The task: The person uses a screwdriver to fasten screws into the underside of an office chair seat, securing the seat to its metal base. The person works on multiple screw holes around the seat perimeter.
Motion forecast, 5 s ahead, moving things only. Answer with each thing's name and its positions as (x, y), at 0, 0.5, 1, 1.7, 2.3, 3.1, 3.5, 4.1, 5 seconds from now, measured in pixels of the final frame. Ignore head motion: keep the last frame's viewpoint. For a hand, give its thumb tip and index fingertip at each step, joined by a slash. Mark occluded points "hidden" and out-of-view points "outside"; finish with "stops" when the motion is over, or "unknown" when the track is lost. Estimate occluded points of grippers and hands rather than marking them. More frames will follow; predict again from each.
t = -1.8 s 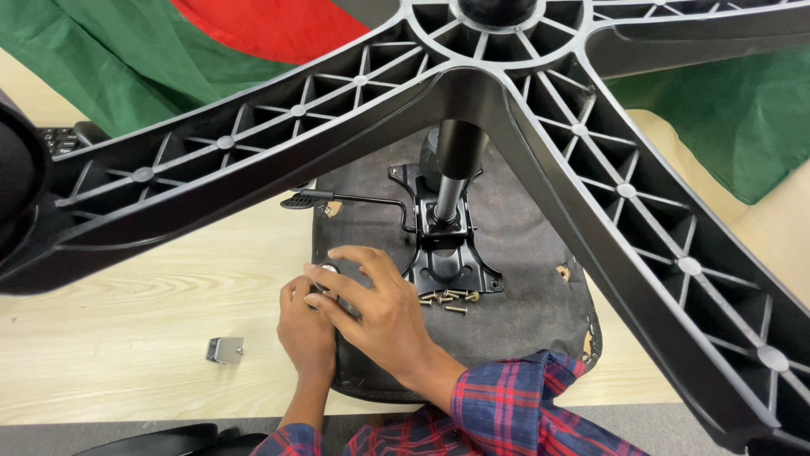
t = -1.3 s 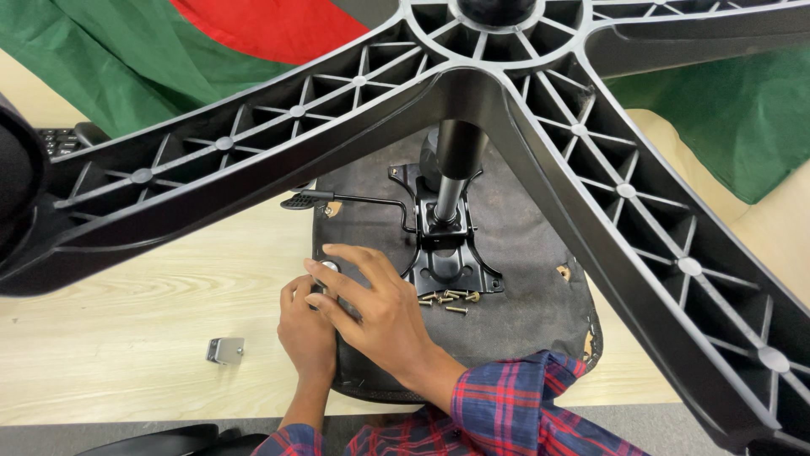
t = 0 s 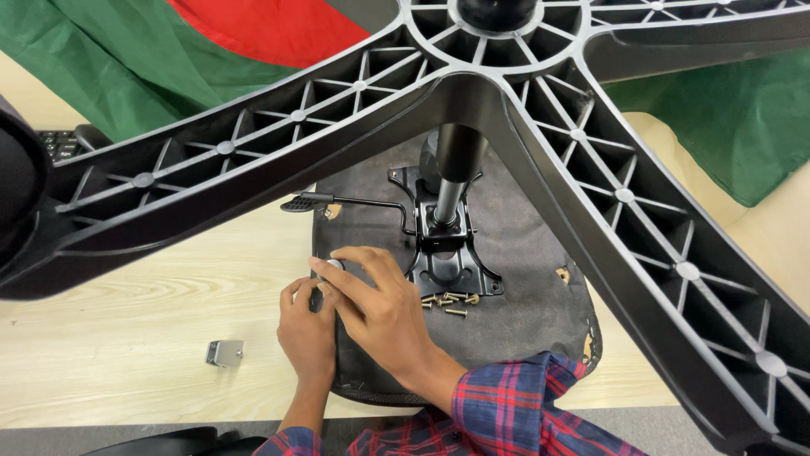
right hand: (333, 290)/(315, 259) (319, 295)/(315, 265) (316, 298)/(311, 272) (321, 291)/(313, 263) (325, 289)/(317, 257) (326, 293)/(304, 267) (324, 290)/(307, 258) (331, 289)/(310, 257) (315, 298)/(303, 266)

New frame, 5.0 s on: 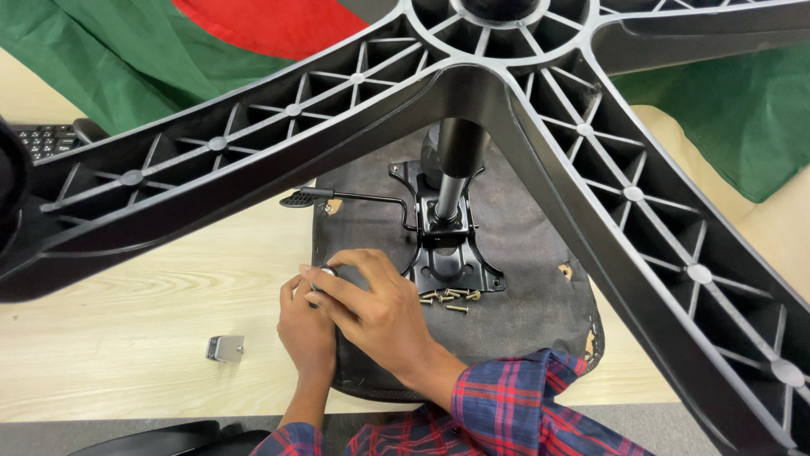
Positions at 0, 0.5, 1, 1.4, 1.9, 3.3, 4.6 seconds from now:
right hand: (315, 296)/(303, 264) (320, 297)/(304, 266) (331, 286)/(310, 255) (328, 286)/(315, 249) (315, 293)/(301, 265) (313, 308)/(303, 283) (319, 305)/(300, 276)

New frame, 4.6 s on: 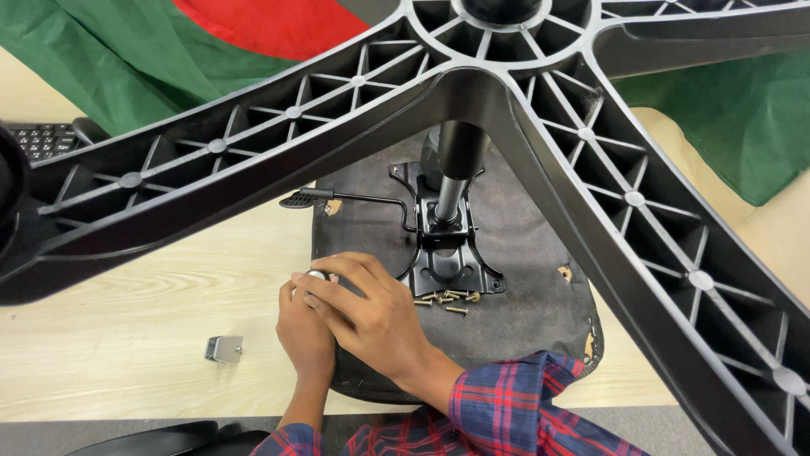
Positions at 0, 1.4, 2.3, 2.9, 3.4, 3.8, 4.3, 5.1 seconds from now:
stubby black screwdriver with silver cap: (316, 277) (321, 268) (319, 277) (332, 271) (355, 257) (371, 252) (360, 251) (361, 250)
right hand: (320, 306)/(301, 277) (320, 291)/(314, 262) (312, 298)/(303, 273) (326, 291)/(322, 264) (361, 269)/(345, 248) (369, 269)/(341, 249) (355, 271)/(332, 254) (354, 269)/(331, 254)

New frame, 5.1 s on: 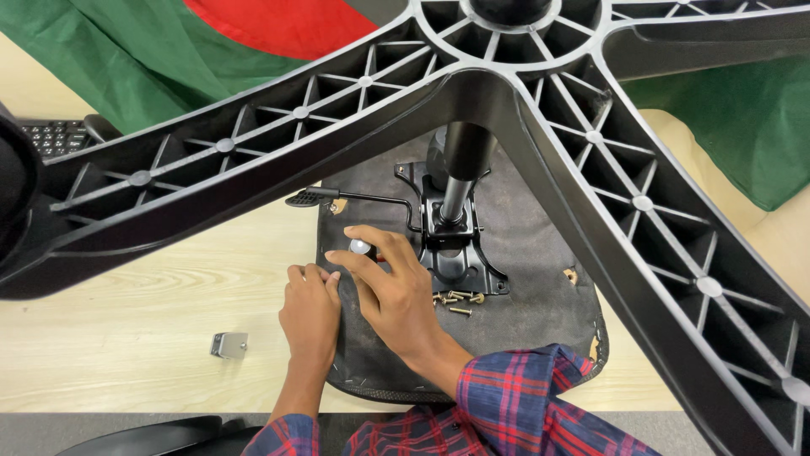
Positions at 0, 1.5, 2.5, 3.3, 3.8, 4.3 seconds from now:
left hand: (337, 273)/(324, 280) (334, 274)/(320, 280) (337, 272)/(322, 282) (340, 274)/(324, 283) (340, 273)/(327, 287) (367, 275)/(363, 267)
right hand: (356, 269)/(334, 254) (358, 271)/(338, 256) (357, 270)/(338, 256) (355, 266)/(340, 248) (349, 265)/(343, 240) (369, 257)/(365, 229)

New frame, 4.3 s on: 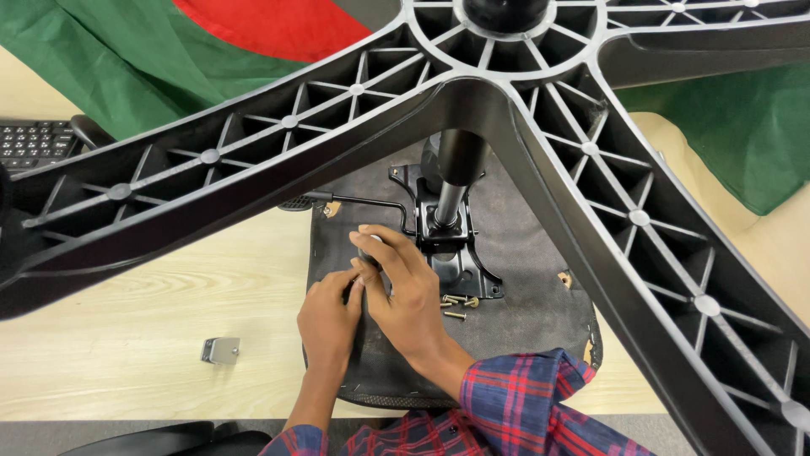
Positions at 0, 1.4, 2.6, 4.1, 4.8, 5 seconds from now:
stubby black screwdriver with silver cap: (371, 251) (377, 231) (361, 219) (348, 195) (336, 200) (341, 199)
brass-coloured screw: hidden (346, 227) (327, 213) (327, 215) hidden hidden
left hand: (362, 279)/(357, 271) (342, 254)/(324, 235) (344, 249)/(328, 222) (346, 223)/(322, 191) (354, 213)/(357, 181) (356, 213)/(363, 185)
right hand: (363, 262)/(359, 235) (365, 241)/(379, 219) (353, 227)/(373, 214) (334, 204)/(352, 184) (397, 243)/(394, 232) (432, 257)/(431, 251)

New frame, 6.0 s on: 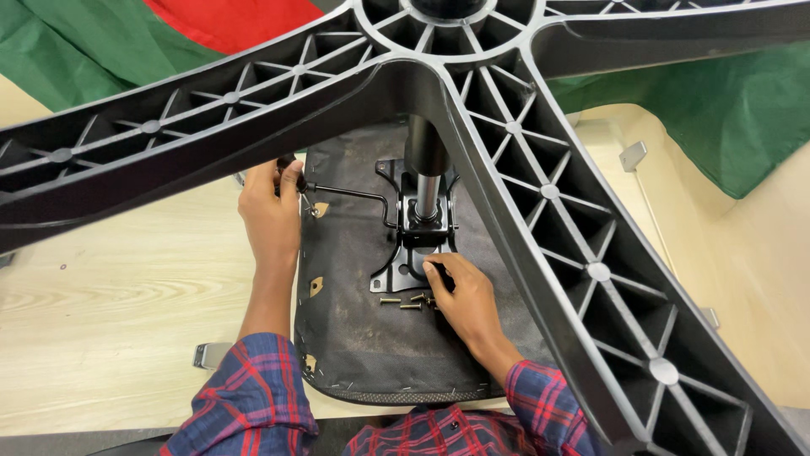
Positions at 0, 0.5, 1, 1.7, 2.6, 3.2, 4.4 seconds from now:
stubby black screwdriver with silver cap: (290, 171) (293, 173) (296, 173) (304, 172) (294, 174) (306, 173) (297, 177)
left hand: (299, 162)/(286, 153) (295, 158)/(299, 165) (317, 163)/(302, 166) (306, 159)/(299, 168) (294, 170)/(294, 172) (320, 176)/(318, 151) (313, 176)/(303, 158)

